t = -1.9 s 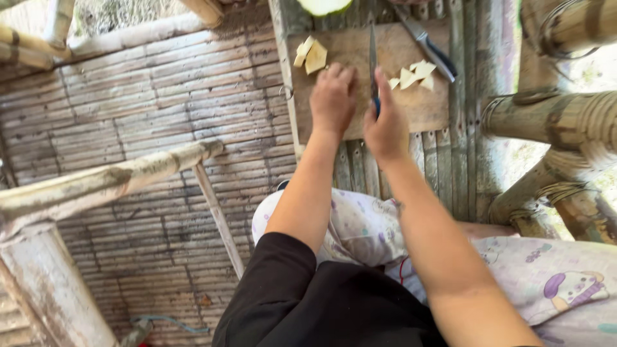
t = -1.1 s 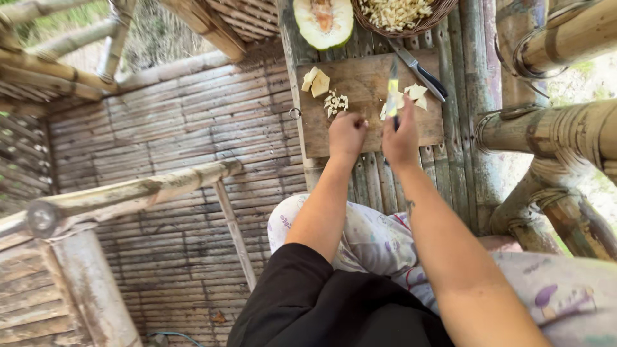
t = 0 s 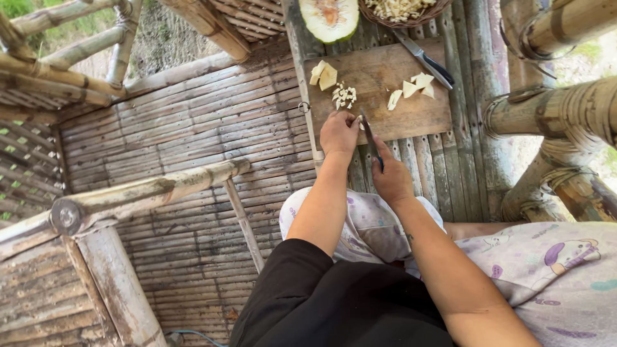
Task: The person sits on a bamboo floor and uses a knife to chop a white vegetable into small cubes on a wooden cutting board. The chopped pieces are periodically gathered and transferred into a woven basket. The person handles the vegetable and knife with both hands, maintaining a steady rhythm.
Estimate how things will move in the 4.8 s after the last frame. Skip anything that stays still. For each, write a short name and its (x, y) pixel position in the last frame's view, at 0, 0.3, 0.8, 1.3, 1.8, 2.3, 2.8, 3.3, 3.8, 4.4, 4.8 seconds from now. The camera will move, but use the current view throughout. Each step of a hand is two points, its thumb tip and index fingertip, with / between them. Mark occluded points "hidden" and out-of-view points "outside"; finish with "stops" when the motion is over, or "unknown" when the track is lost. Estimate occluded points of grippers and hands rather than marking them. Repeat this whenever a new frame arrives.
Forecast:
blue-handled kitchen knife: (371, 141) (371, 138) (369, 135) (374, 129) (365, 135) (360, 125) (382, 133) (375, 138) (376, 143) (380, 139) (374, 130)
left hand: (358, 119)/(353, 119) (359, 118)/(355, 118) (360, 118)/(359, 115) (359, 115)/(357, 112) (354, 122)/(352, 118) (355, 121)/(352, 119) (358, 116)/(352, 116) (363, 115)/(356, 110) (369, 123)/(359, 116) (366, 117)/(368, 113) (360, 114)/(365, 113)
right hand: (375, 160)/(377, 134) (377, 161)/(374, 136) (376, 162)/(372, 139) (376, 157)/(376, 132) (377, 164)/(369, 141) (369, 154)/(362, 132) (381, 152)/(384, 128) (377, 164)/(379, 140) (378, 166)/(380, 142) (381, 162)/(383, 138) (379, 158)/(376, 135)

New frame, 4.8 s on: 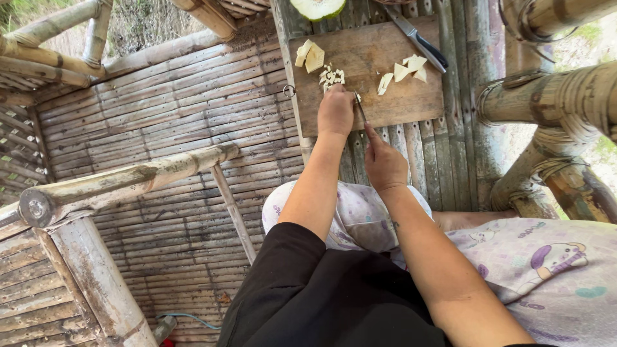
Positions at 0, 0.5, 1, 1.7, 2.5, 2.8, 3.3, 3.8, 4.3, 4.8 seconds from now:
blue-handled kitchen knife: (363, 118) (358, 96) (359, 109) (361, 100) (351, 107) (355, 117) (363, 125) (392, 104) (432, 76) (412, 126)
white vegetable slice: (357, 97) (358, 90) (356, 90) (361, 90) (375, 79) stops
left hand: (349, 100)/(354, 99) (351, 100)/(355, 99) (347, 98)/(350, 95) (348, 97)/(350, 95) (344, 102)/(347, 100) (349, 105)/(351, 103) (364, 93)/(363, 94) (355, 70)/(352, 72) (315, 45)/(322, 45) (325, 132)/(327, 127)
right hand: (369, 147)/(365, 123) (367, 127)/(364, 101) (365, 142)/(362, 115) (365, 127)/(365, 101) (360, 138)/(356, 111) (357, 134)/(357, 109) (358, 135)/(356, 116) (401, 121)/(395, 78) (437, 99)/(424, 48) (406, 145)/(419, 141)

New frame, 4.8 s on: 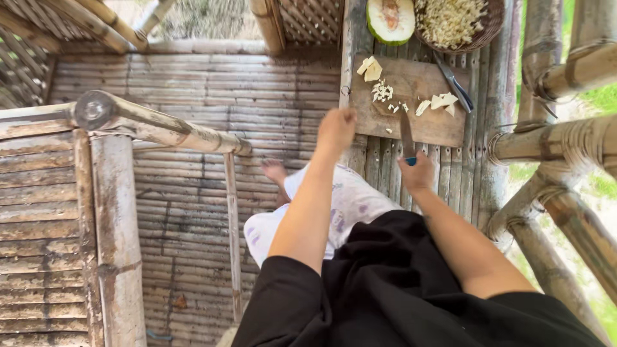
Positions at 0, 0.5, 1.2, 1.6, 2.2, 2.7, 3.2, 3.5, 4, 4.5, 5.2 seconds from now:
blue-handled kitchen knife: (408, 145) (391, 129) (399, 127) (415, 98) (418, 99) (408, 89) (409, 93) (411, 93) (406, 108) (396, 126) (390, 123)
white vegetable slice: (397, 107) (397, 107) (397, 107) (397, 107) (397, 107) (387, 90) hidden hidden hidden hidden hidden
long white vegetable slice: (422, 107) (422, 107) (422, 107) (422, 107) (422, 107) (422, 107) (403, 85) (400, 88) (388, 101) stops
left hand: (354, 116)/(354, 117) (382, 124)/(382, 122) (379, 122)/(379, 120) (371, 105)/(368, 105) (380, 106)/(378, 105) (388, 102)/(390, 96) (396, 101)/(397, 98) (391, 107)/(391, 103) (386, 114)/(381, 119) stops
right hand: (402, 158)/(412, 157) (384, 139)/(389, 137) (395, 134)/(400, 136) (405, 107)/(407, 113) (408, 107)/(411, 108) (402, 99)/(411, 94) (402, 103)/(410, 101) (405, 104)/(411, 100) (404, 121)/(409, 119) (401, 139)/(405, 135) (395, 142)/(400, 142)

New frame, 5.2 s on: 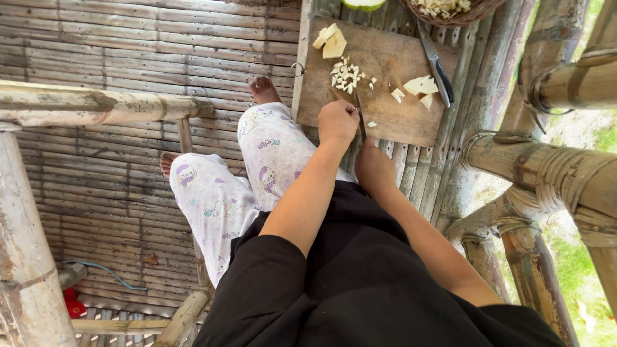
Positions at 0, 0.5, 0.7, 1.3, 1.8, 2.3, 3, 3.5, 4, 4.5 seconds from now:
blue-handled kitchen knife: (362, 123) (369, 133) (365, 134) (362, 127) (357, 122) (383, 122) (372, 94) (400, 77) (400, 83) (384, 110)
long white vegetable slice: (358, 112) (358, 112) (351, 112) (351, 112) (354, 109) (359, 95) hidden hidden hidden hidden
small white vegetable wedge: (397, 94) (397, 94) (397, 94) (397, 94) (397, 94) (397, 94) (397, 94) (389, 90) (379, 98) (366, 100)
left hand: (355, 113)/(352, 112) (354, 116)/(355, 113) (348, 113)/(352, 113) (343, 112)/(347, 112) (347, 114)/(347, 114) (374, 122)/(363, 108) (363, 102)/(365, 94) (383, 93)/(386, 87) (372, 97)/(372, 89) (366, 101)/(364, 95)
right hand: (363, 152)/(370, 150) (372, 155)/(379, 156) (370, 157)/(378, 158) (367, 152)/(375, 150) (362, 146)/(369, 143) (378, 151)/(386, 148) (368, 118)/(373, 115) (390, 86)/(400, 85) (384, 94)/(389, 94) (383, 125)/(388, 123)

